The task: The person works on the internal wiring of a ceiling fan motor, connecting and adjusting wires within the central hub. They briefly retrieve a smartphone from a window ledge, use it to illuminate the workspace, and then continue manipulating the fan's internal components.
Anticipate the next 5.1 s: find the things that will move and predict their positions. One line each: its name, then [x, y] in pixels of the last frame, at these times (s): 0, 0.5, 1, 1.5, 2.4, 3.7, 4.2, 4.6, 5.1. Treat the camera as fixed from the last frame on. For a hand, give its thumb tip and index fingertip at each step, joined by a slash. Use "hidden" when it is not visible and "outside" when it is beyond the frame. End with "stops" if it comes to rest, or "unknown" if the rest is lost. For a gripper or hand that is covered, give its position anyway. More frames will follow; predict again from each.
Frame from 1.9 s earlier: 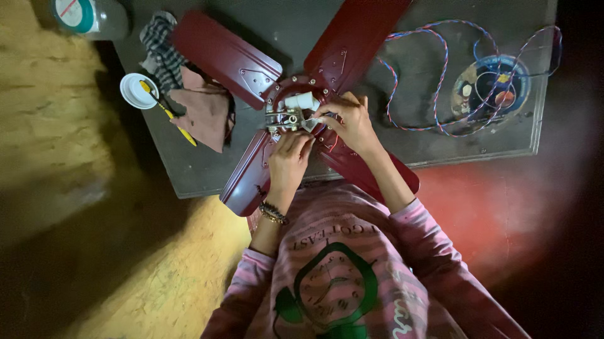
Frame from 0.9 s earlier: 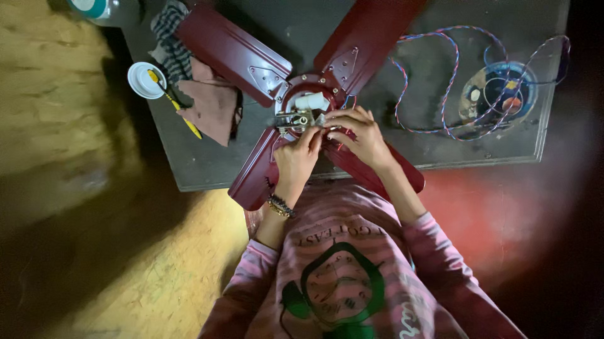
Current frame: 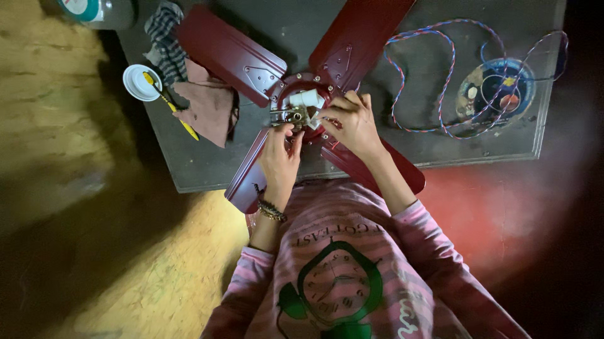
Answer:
left hand: [302, 133]/[291, 127] [301, 134]/[293, 125] [302, 134]/[295, 124] [302, 135]/[296, 124] [303, 134]/[297, 126] [304, 133]/[297, 127] [303, 133]/[297, 126] [303, 133]/[297, 126] [305, 133]/[279, 106]
right hand: [324, 123]/[323, 118] [321, 122]/[320, 117] [321, 122]/[321, 119] [319, 123]/[320, 120] [318, 122]/[319, 116] [318, 122]/[319, 117] [315, 122]/[317, 116] [319, 126]/[319, 113] [346, 142]/[343, 127]

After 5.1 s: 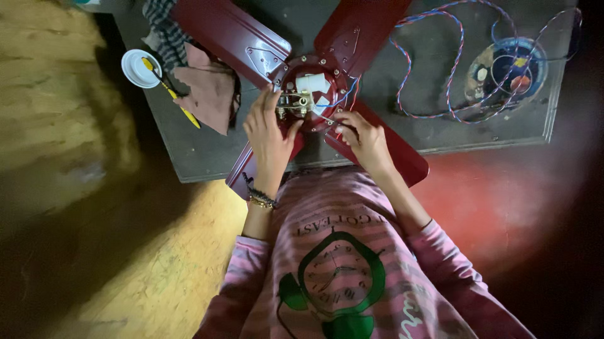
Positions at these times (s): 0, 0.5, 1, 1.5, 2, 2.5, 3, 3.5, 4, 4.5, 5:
twisted red and blue wire: [455, 66] [449, 76] [445, 78] [449, 78] [448, 78] [450, 83] [452, 82] [455, 76] [456, 79] stops
left hand: [301, 120]/[275, 91] [302, 121]/[271, 86] [301, 124]/[272, 89] [311, 127]/[291, 100] [329, 126]/[328, 121] [323, 126]/[319, 126] [323, 126]/[321, 124] [313, 132]/[310, 128] stops
right hand: [344, 128]/[341, 113] [341, 114]/[338, 104] [318, 116]/[318, 111] [329, 116]/[331, 111] [337, 123]/[338, 118] [335, 122]/[335, 119] [334, 124]/[335, 121] [345, 112]/[336, 101] [341, 109]/[335, 103] [339, 111]/[333, 105] [334, 114]/[331, 108]

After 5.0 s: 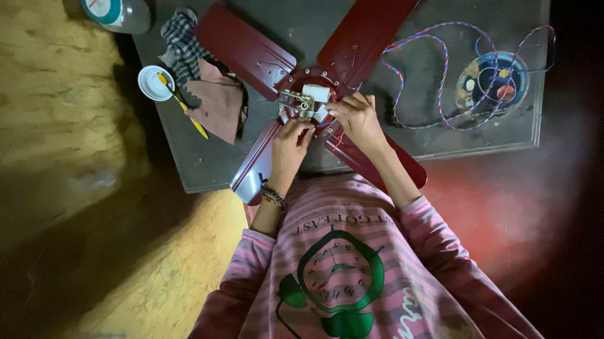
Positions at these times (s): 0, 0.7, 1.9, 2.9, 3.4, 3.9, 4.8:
twisted red and blue wire: [443, 81] [439, 73] [434, 77] [434, 75] [435, 75] [434, 75] [436, 70]
left hand: [312, 130]/[310, 125] [311, 125]/[309, 120] [306, 115]/[308, 115] stops
right hand: [332, 114]/[329, 109] [326, 126]/[324, 116] [321, 112]/[321, 110] [320, 111]/[322, 108] [319, 112]/[320, 107] [318, 112]/[319, 106] [329, 114]/[327, 107]

